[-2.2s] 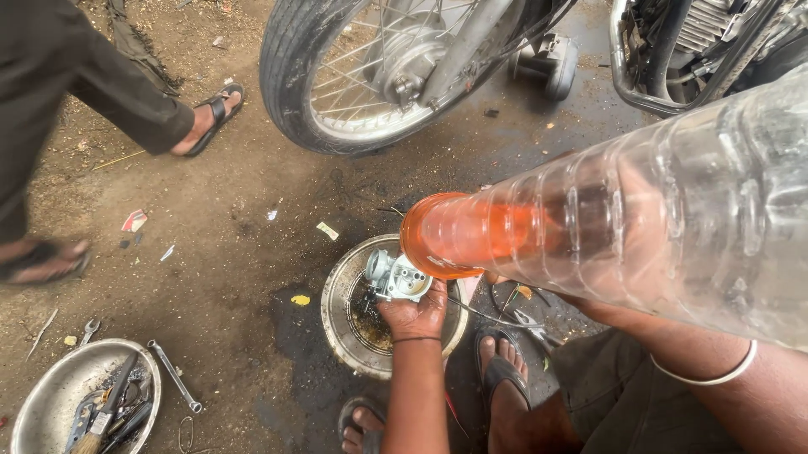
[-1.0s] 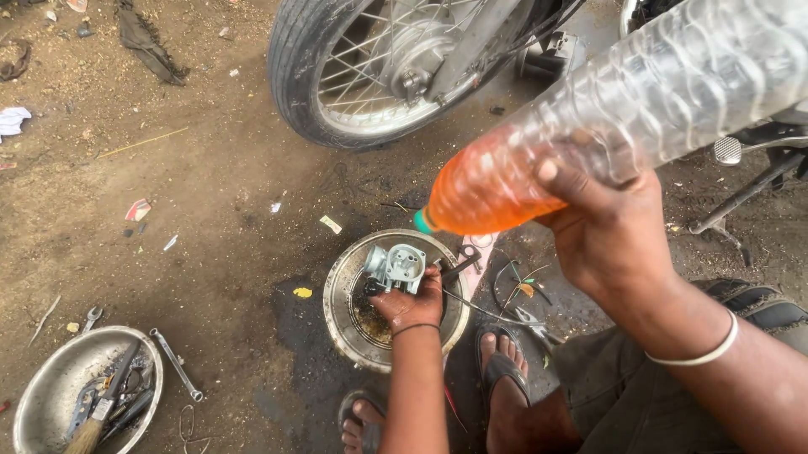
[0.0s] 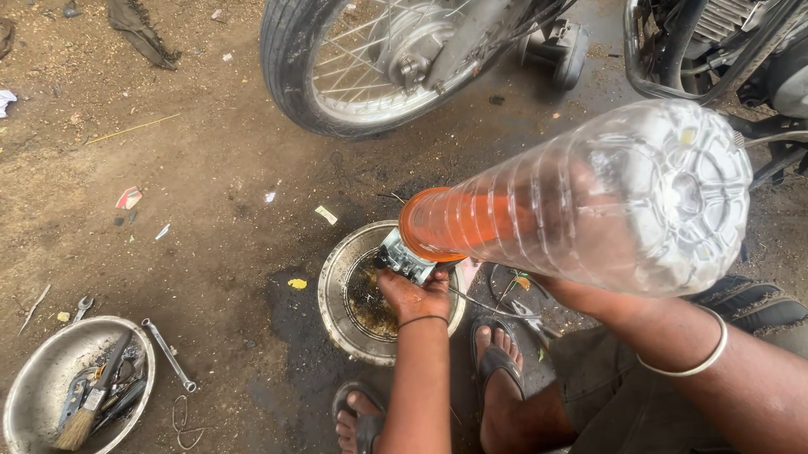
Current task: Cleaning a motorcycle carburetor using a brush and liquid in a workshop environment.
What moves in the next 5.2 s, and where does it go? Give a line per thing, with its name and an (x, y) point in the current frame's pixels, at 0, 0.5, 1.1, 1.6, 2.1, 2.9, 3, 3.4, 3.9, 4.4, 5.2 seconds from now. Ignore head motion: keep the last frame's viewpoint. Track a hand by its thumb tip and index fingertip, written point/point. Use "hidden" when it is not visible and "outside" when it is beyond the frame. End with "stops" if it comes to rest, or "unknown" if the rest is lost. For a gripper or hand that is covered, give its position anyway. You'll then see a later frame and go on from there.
clear plastic bottle of orange liquid with green cap: (581, 204) (615, 213) (616, 206) (606, 192) (614, 185) (626, 91) (627, 77) (633, 101) (578, 163) (556, 205) (650, 80)
silver carburetor body: (407, 257) (403, 253) (385, 260) (385, 256) (393, 253) (388, 250) (390, 254) (346, 266) (353, 264) (336, 264) (368, 239)
left hand: (383, 257)/(403, 241) (377, 252)/(392, 238) (369, 276)/(403, 247) (371, 263)/(399, 239) (360, 249)/(380, 232) (378, 228)/(373, 241) (378, 232)/(369, 244) (321, 268)/(343, 255) (333, 250)/(350, 242) (315, 249)/(336, 244) (383, 230)/(360, 216)
right hand: (512, 241)/(517, 189) (548, 232)/(552, 191) (502, 265)/(517, 197) (491, 261)/(504, 189) (503, 231)/(503, 185) (561, 131)/(574, 92) (565, 118)/(579, 84) (549, 148)/(563, 113) (473, 242)/(479, 183) (501, 231)/(475, 201) (567, 130)/(593, 81)

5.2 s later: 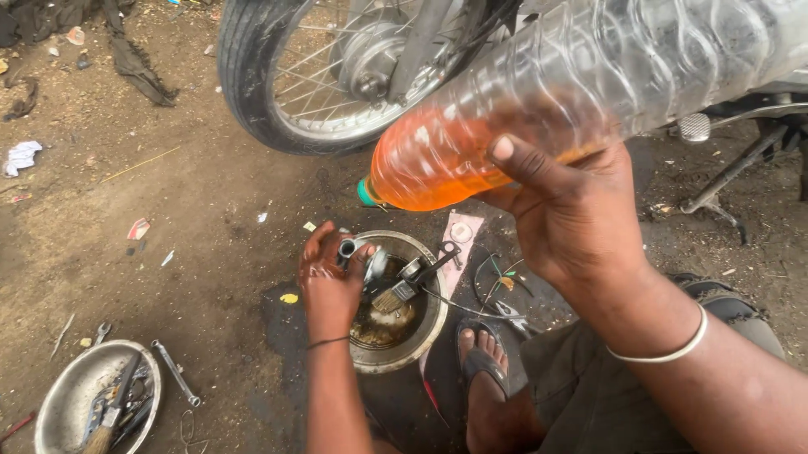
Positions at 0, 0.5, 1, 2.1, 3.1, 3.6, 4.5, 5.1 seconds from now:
clear plastic bottle of orange liquid with green cap: (574, 91) (590, 97) (574, 142) (586, 164) (567, 173) (555, 175) (562, 197) (557, 171)
silver carburetor body: (360, 259) (356, 264) (359, 259) (371, 265) (390, 263) (389, 261) (385, 272) (397, 261)
left hand: (373, 248)/(352, 237) (330, 246)/(337, 244) (333, 250)/(353, 238) (336, 243)/(349, 232) (362, 243)/(365, 240) (361, 243)/(361, 239) (353, 247)/(362, 241) (414, 253)/(391, 237)
right hand: (504, 145)/(523, 96) (499, 162)/(517, 111) (451, 224)/(458, 171) (471, 230)/(455, 176) (460, 240)/(448, 191) (457, 237)/(448, 192) (463, 248)/(456, 194) (455, 227)/(450, 188)

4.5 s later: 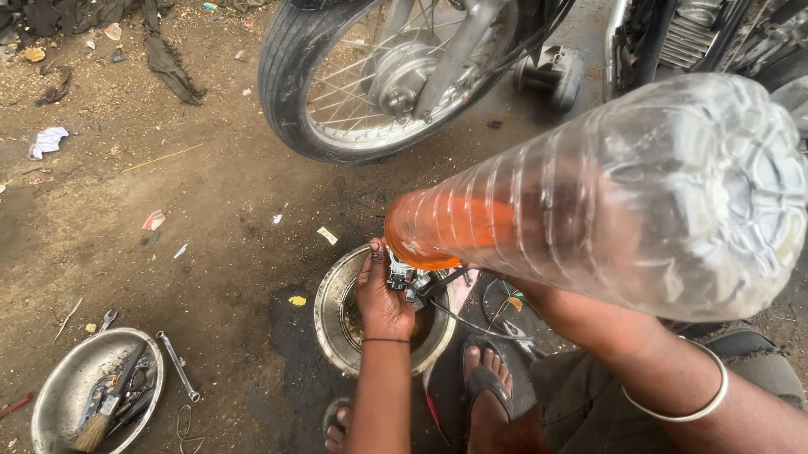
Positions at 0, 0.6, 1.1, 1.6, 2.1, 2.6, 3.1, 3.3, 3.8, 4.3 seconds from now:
clear plastic bottle of orange liquid with green cap: (600, 208) (598, 182) (603, 212) (584, 142) (576, 157) (590, 185) (602, 180) (597, 183) (600, 198) (610, 153)
silver carburetor body: (405, 274) (420, 263) (413, 261) (417, 266) (387, 262) (386, 264) (387, 268) (389, 265) (392, 267) (396, 260)
left hand: (376, 247)/(385, 242) (437, 257)/(415, 239) (428, 259)/(409, 239) (407, 252)/(397, 243) (387, 265)/(404, 248) (385, 279)/(416, 263) (381, 263)/(408, 248) (379, 261)/(404, 248) (376, 261)/(396, 245) (370, 254)/(390, 240)
right hand: (494, 253)/(495, 198) (492, 230)/(492, 191) (538, 226)/(517, 195) (508, 216)/(540, 197) (486, 231)/(503, 179) (490, 234)/(481, 203) (503, 228)/(493, 196) (498, 235)/(494, 198) (489, 250)/(496, 197) (511, 228)/(536, 182)

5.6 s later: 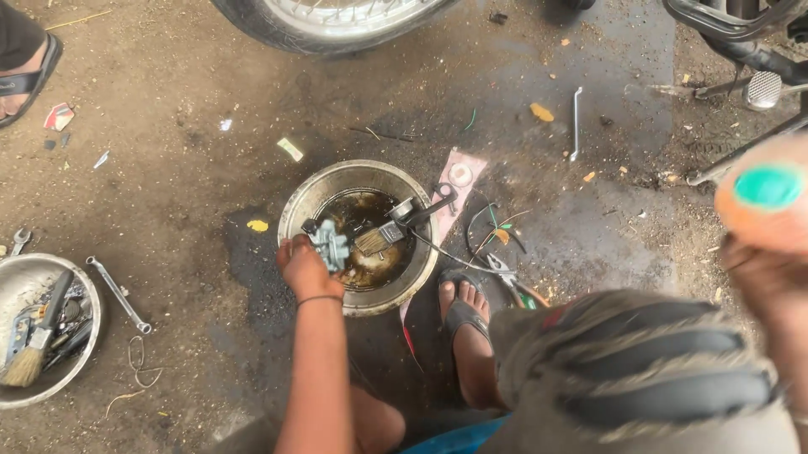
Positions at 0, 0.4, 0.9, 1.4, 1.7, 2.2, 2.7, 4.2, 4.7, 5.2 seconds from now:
clear plastic bottle of orange liquid with green cap: hidden (621, 265) (598, 269) (680, 219) stops
silver carburetor body: (328, 245) (334, 234) (301, 221) (251, 163) (274, 195) (302, 201) hidden hidden (525, 205) (472, 327)
round metal basin of dirty cleaning liquid: (361, 237) (361, 237) (361, 237) (361, 237) (361, 237) (376, 216) (304, 199) (297, 196) stops
left hand: (300, 237)/(293, 234) (326, 209)/(316, 187) (281, 191)/(290, 170) (228, 127)/(203, 97) (252, 160)/(231, 104) (198, 197)/(173, 141) (242, 213)/(211, 135) (245, 162)/(237, 149) (442, 186)/(443, 141) (221, 280)/(206, 214)

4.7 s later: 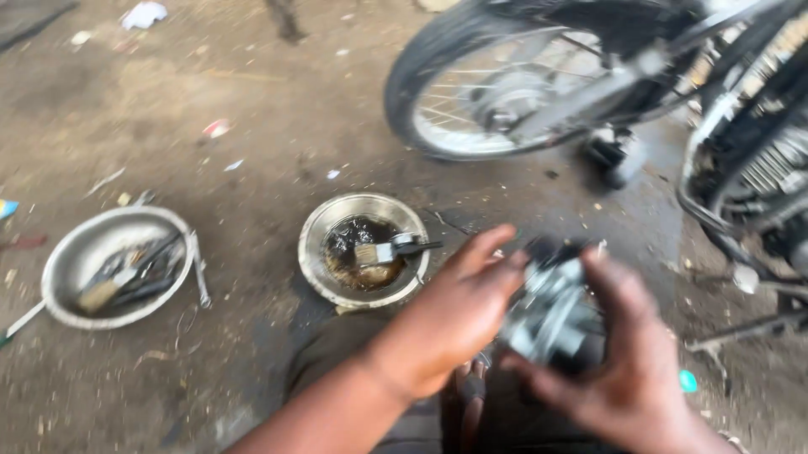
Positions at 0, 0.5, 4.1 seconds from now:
silver carburetor body: (552, 309) (479, 403) (481, 376)
left hand: (519, 261)/(517, 235) (365, 271)/(365, 228) unknown
right hand: (525, 364)/(601, 263) (500, 449)/(478, 328) (576, 270)/(577, 261)

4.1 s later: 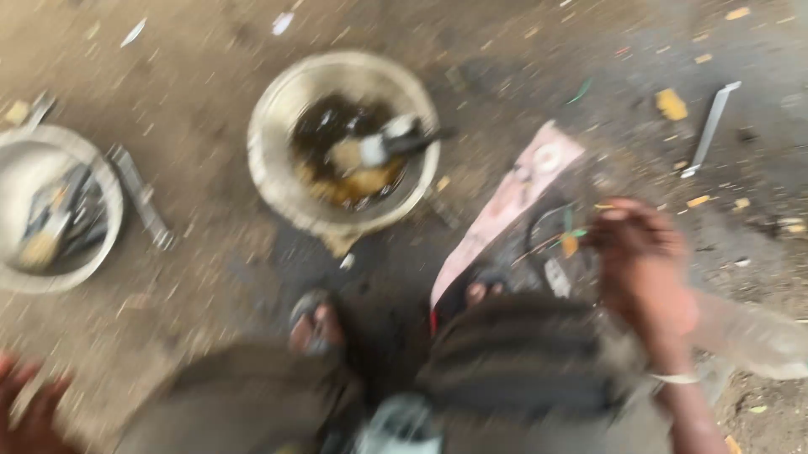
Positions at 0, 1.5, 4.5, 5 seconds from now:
small brass carburetor jet: (603, 207) outside hidden hidden
right hand: (604, 224)/(608, 210) outside unknown

